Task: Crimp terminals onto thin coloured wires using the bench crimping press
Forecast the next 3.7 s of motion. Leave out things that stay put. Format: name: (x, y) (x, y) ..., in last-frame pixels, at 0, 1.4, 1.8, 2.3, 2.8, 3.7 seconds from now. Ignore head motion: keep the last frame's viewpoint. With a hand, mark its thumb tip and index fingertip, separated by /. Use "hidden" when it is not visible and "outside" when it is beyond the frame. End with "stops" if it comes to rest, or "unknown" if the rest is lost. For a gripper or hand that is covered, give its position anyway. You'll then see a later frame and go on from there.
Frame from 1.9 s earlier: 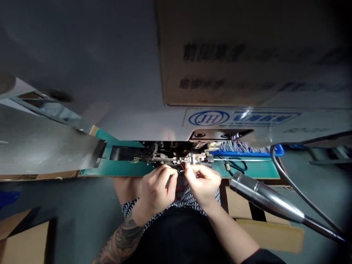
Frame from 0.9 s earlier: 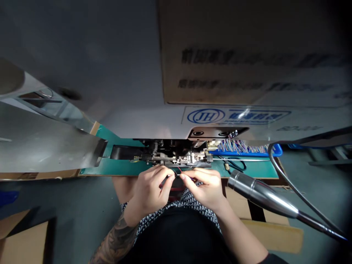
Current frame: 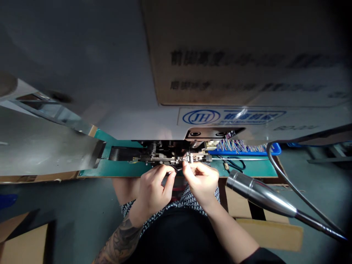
short black cable with coloured wires: (178, 169) (183, 180) (182, 173) (181, 172) (181, 172) (174, 186)
left hand: (172, 172)/(174, 174) (175, 179)/(177, 185) (178, 174)/(179, 179) (177, 173)/(178, 177) (176, 174)/(177, 178) (172, 180)/(172, 186)
right hand: (184, 163)/(185, 172) (188, 176)/(187, 179) (187, 162)/(189, 174) (185, 161)/(190, 174) (186, 162)/(187, 170) (184, 191)/(184, 194)

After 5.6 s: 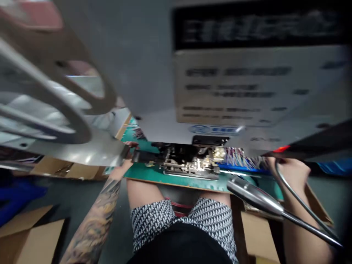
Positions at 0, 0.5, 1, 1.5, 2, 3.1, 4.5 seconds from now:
short black cable with coloured wires: hidden hidden (148, 184) (181, 186) (187, 176) (185, 183) (187, 178)

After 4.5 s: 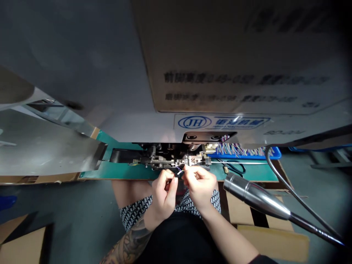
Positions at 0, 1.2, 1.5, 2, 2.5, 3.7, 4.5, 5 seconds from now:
left hand: (175, 178)/(175, 184) (174, 179)/(170, 188) (177, 180)/(174, 189) (176, 179)/(176, 185) (173, 177)/(175, 180) (172, 177)/(174, 179) (172, 179)/(173, 185) (174, 185)/(178, 176)
right hand: (184, 166)/(183, 176) (182, 179)/(177, 174) (185, 172)/(183, 174) (184, 164)/(184, 174) (183, 164)/(182, 174) (182, 164)/(182, 178) (180, 169)/(178, 178) (185, 183)/(178, 186)

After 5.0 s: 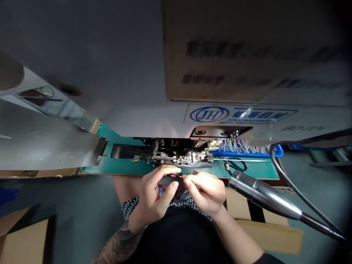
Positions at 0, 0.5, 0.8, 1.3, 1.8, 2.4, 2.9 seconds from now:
short black cable with coloured wires: (178, 177) (181, 182) (182, 182) (180, 171) (180, 168) (180, 168) (177, 179)
left hand: (176, 181)/(180, 173) (179, 185)/(184, 187) (180, 184)/(184, 186) (176, 174)/(179, 175) (175, 172)/(180, 170) (174, 171)/(179, 171) (176, 182)/(180, 189)
right hand: (187, 180)/(180, 182) (183, 186)/(175, 183) (182, 186)/(172, 182) (185, 163)/(184, 174) (185, 158)/(184, 173) (185, 158)/(186, 177) (192, 174)/(187, 172)

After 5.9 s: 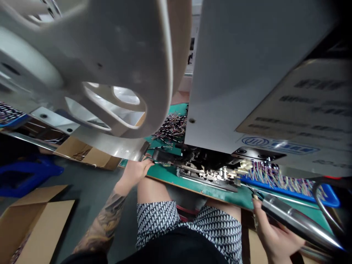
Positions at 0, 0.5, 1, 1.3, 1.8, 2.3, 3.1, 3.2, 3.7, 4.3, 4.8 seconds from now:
short black cable with coloured wires: (154, 162) (187, 198) (200, 201) (201, 201) (201, 196) (205, 186) (204, 188) (204, 190) (206, 184) stops
left hand: (155, 161)/(154, 161) (185, 201)/(178, 205) (199, 204)/(189, 207) (197, 202)/(194, 205) (196, 197)/(196, 201) (201, 190)/(202, 190) (198, 189)/(201, 191) (199, 190)/(200, 194) (201, 189)/(202, 189) (202, 191)/(202, 194) (201, 188)/(202, 191)

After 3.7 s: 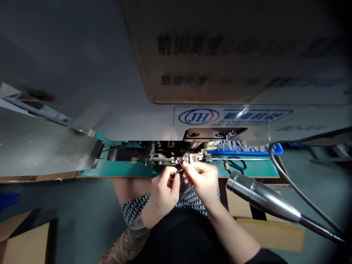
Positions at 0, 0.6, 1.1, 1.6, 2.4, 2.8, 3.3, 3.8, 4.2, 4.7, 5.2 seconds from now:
short black cable with coloured wires: (180, 170) (180, 174) (181, 172) (180, 175) (180, 171) (177, 171) (181, 171) (180, 171) (180, 171) (181, 184) (183, 192)
left hand: (177, 175)/(178, 175) (177, 177)/(178, 180) (177, 174)/(178, 177) (178, 177)/(178, 181) (176, 175)/(177, 179) (174, 174)/(175, 180) (177, 174)/(178, 179) (176, 174)/(177, 179) (176, 173)/(176, 178) (177, 187)/(176, 192) (177, 196)/(181, 197)
right hand: (182, 160)/(184, 176) (182, 167)/(181, 173) (184, 160)/(185, 177) (183, 165)/(181, 176) (183, 161)/(184, 176) (178, 169)/(178, 176) (185, 162)/(191, 180) (183, 161)/(192, 180) (183, 161)/(191, 179) (182, 181)/(183, 169) (186, 183)/(181, 186)

